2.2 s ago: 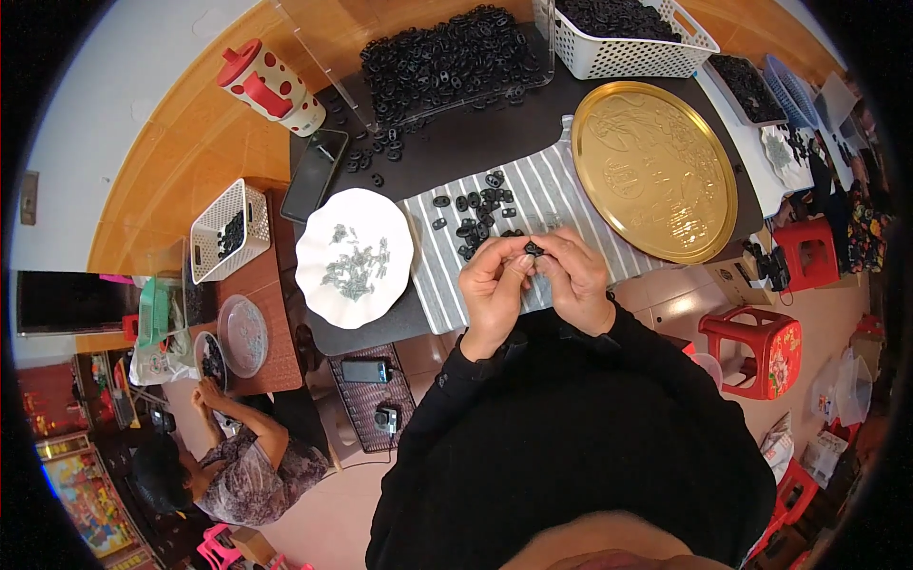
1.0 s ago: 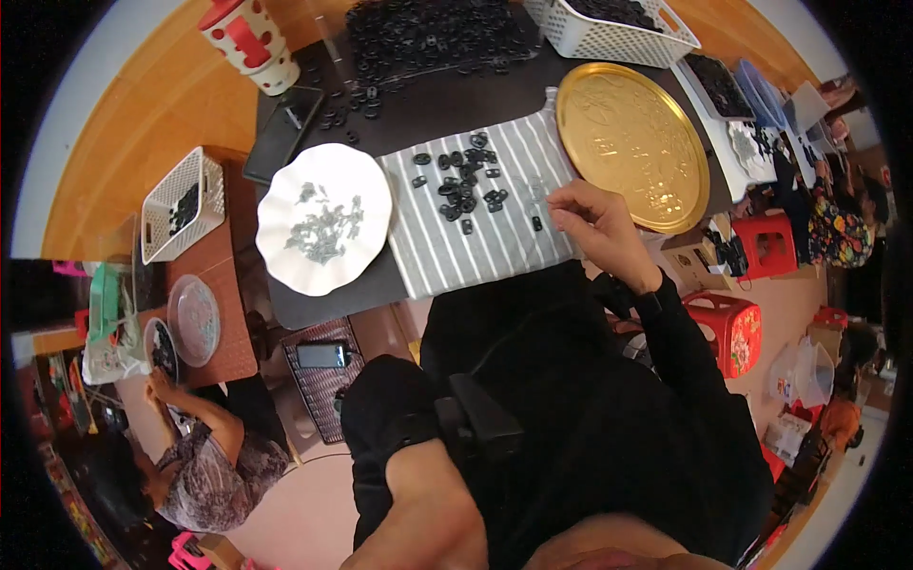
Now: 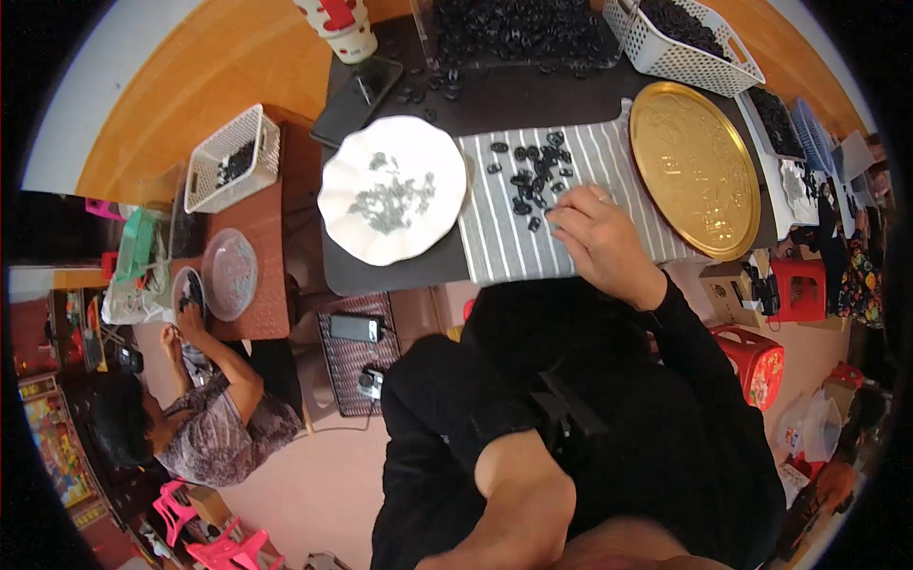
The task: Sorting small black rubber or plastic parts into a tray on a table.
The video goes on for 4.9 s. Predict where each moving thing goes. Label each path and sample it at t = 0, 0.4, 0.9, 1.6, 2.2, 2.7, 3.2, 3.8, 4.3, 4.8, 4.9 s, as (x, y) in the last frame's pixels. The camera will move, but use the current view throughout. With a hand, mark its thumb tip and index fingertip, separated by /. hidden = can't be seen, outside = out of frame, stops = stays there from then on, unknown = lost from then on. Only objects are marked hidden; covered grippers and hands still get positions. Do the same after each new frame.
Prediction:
left hand: outside outside (503, 255)/(500, 223) (579, 240)/(586, 229) (588, 226)/(591, 213) (597, 221)/(600, 218) (599, 219)/(599, 219) (603, 222)/(604, 223) (610, 225)/(609, 223) (580, 219)/(590, 210) (551, 219)/(562, 208)
right hand: (565, 233)/(559, 222) (542, 244)/(539, 221) (553, 244)/(550, 232) (619, 221)/(620, 216) (611, 221)/(615, 218) (610, 220)/(610, 218) (609, 222)/(608, 220) (611, 223)/(609, 224) (618, 220)/(615, 224) (623, 239)/(624, 231) (628, 238)/(628, 232)

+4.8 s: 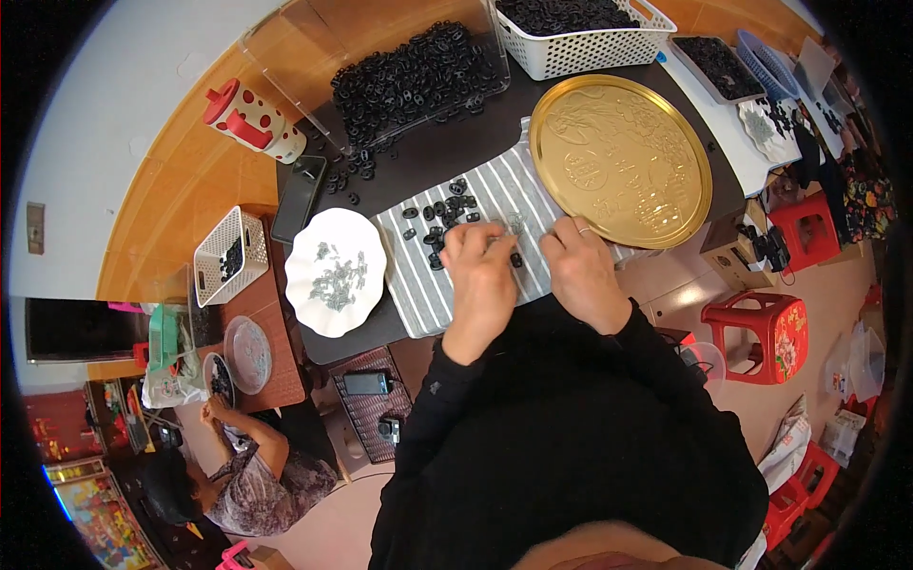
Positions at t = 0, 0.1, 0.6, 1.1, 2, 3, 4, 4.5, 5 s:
small black plastic insert: hidden (497, 260) (494, 259) (504, 254) (508, 258) (502, 262) (467, 251) (471, 247) (484, 255)
black oval plastic shell: (458, 187) (458, 187) (458, 187) (458, 187) (458, 187) (458, 187) (458, 187) (464, 191) (521, 243)
left hand: (504, 253)/(510, 242) (474, 261)/(479, 249) (489, 269)/(485, 251) (499, 262)/(496, 259) (500, 259)/(502, 247) (495, 260)/(498, 250) (464, 257)/(460, 241) (472, 259)/(466, 241) (481, 259)/(479, 241)
right hand: (558, 258)/(555, 250) (561, 255)/(559, 250) (554, 251)/(555, 246) (547, 242)/(549, 242) (513, 247)/(515, 248) (514, 252)/(512, 254) (496, 203)/(490, 194) (475, 185)/(470, 181) (530, 238)/(517, 232)

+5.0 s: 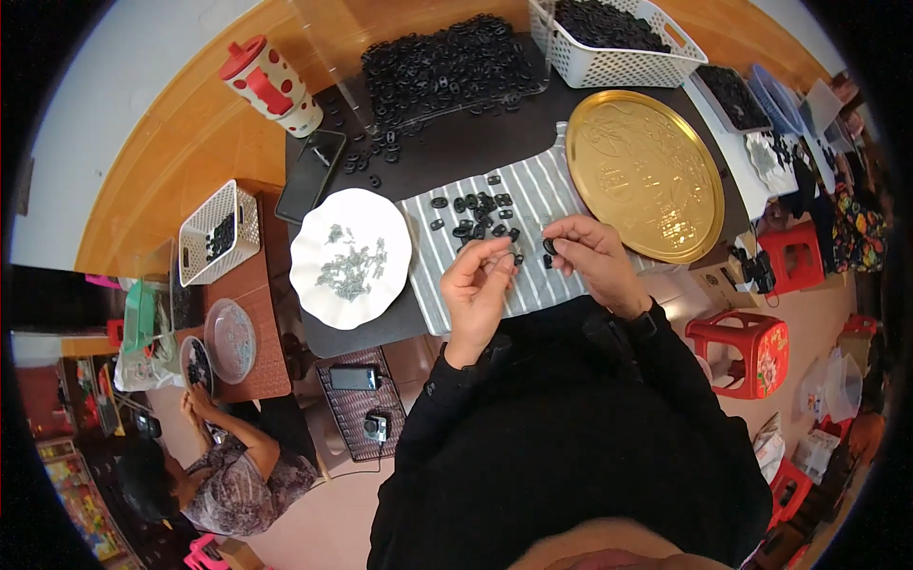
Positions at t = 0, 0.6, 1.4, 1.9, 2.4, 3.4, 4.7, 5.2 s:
small black plastic insert: (514, 255) (537, 251) (540, 254) (534, 252) (537, 253) hidden hidden hidden
black oval plastic shell: (551, 247) (563, 252) (573, 250) (563, 244) (552, 239) (543, 247) stops
left hand: (509, 259)/(509, 240) (532, 261)/(533, 242) (535, 261)/(538, 242) (529, 258)/(530, 239) (534, 262)/(536, 241) (531, 262)/(533, 241) (529, 257)/(531, 239) (535, 262)/(535, 235)
right hand: (556, 242)/(544, 235) (577, 256)/(567, 244) (589, 262)/(575, 245) (591, 266)/(595, 261) (559, 243)/(551, 231) (552, 251)/(546, 241) (543, 261)/(542, 241) (548, 260)/(545, 239)

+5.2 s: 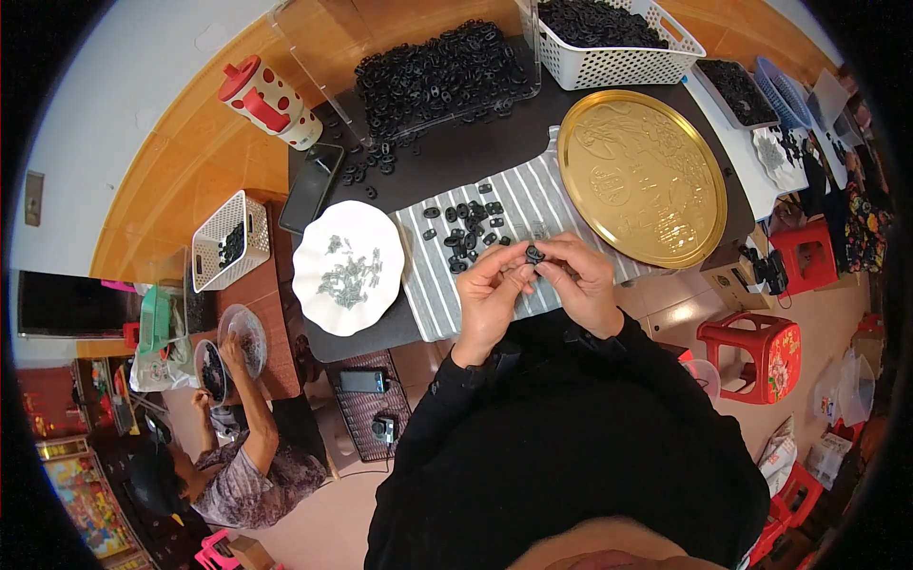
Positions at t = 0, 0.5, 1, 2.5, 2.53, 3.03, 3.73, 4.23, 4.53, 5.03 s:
black oval plastic shell: hidden hidden hidden hidden hidden hidden (529, 267) (537, 288) stops
left hand: (528, 269)/(528, 242) (526, 271)/(525, 246) (527, 271)/(527, 252) (535, 275)/(537, 261) (536, 276)/(540, 264) (489, 298)/(491, 289) (467, 281)/(466, 274) (474, 286)/(474, 280) (488, 292)/(487, 284) (516, 272)/(522, 251)
right hand: (540, 267)/(536, 246) (538, 274)/(532, 249) (539, 271)/(535, 251) (597, 159)/(584, 152) (587, 186)/(576, 178) (515, 247)/(506, 235) (548, 273)/(549, 269) (571, 265)/(564, 257) (545, 272)/(542, 262) (544, 255)/(540, 251)

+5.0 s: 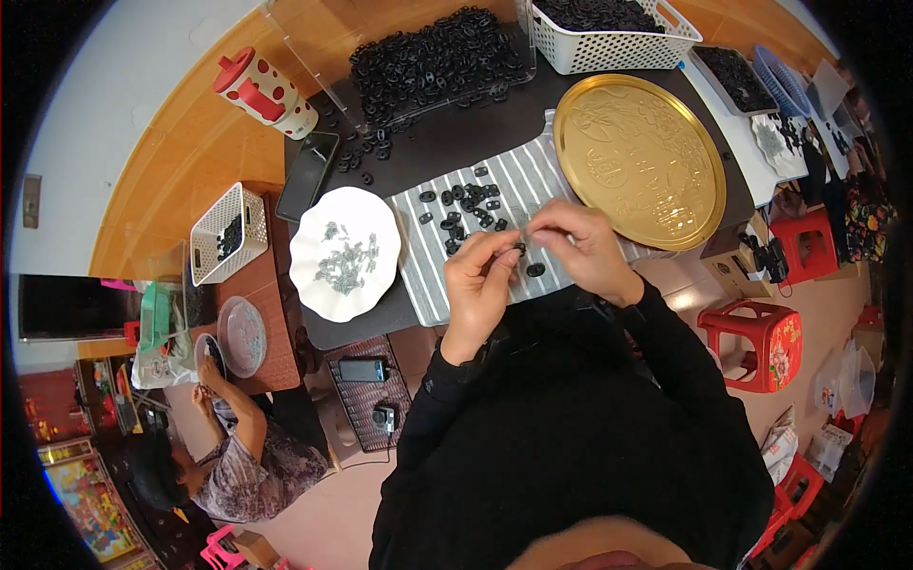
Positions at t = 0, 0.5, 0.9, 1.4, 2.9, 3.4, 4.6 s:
right hand: (541, 237)/(536, 233) (546, 268)/(545, 259) (553, 255)/(551, 249) (545, 254)/(543, 252) (529, 245)/(522, 240) (534, 242)/(528, 221) (543, 282)/(539, 269)

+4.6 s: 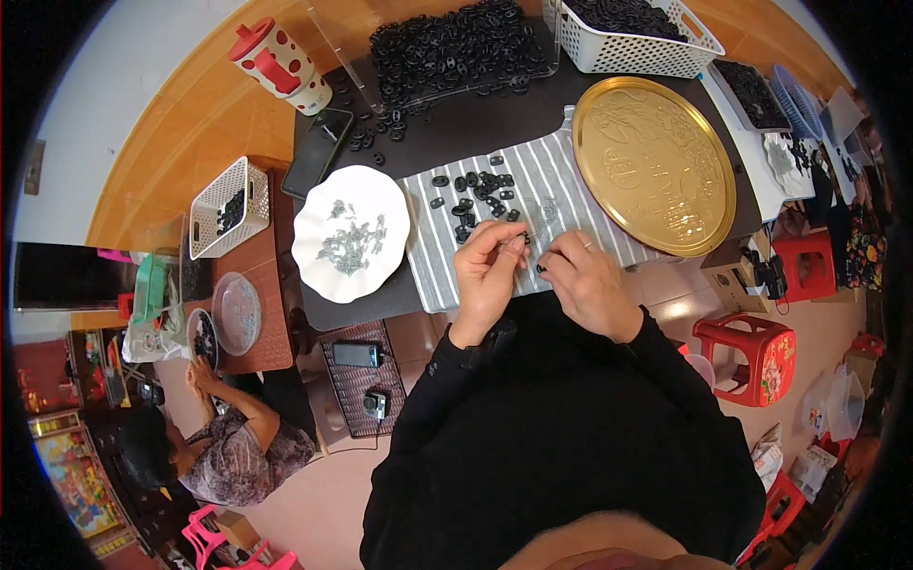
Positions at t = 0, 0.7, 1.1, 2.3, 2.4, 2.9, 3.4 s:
black oval plastic shell: (542, 266) (559, 234) (546, 240) (537, 231) (533, 232) (530, 231) (550, 239)
right hand: (550, 276)/(548, 263) (576, 234)/(572, 222) (552, 244)/(550, 233) (545, 233)/(545, 227) (544, 233)/(544, 227) (537, 238)/(536, 231) (563, 239)/(554, 231)

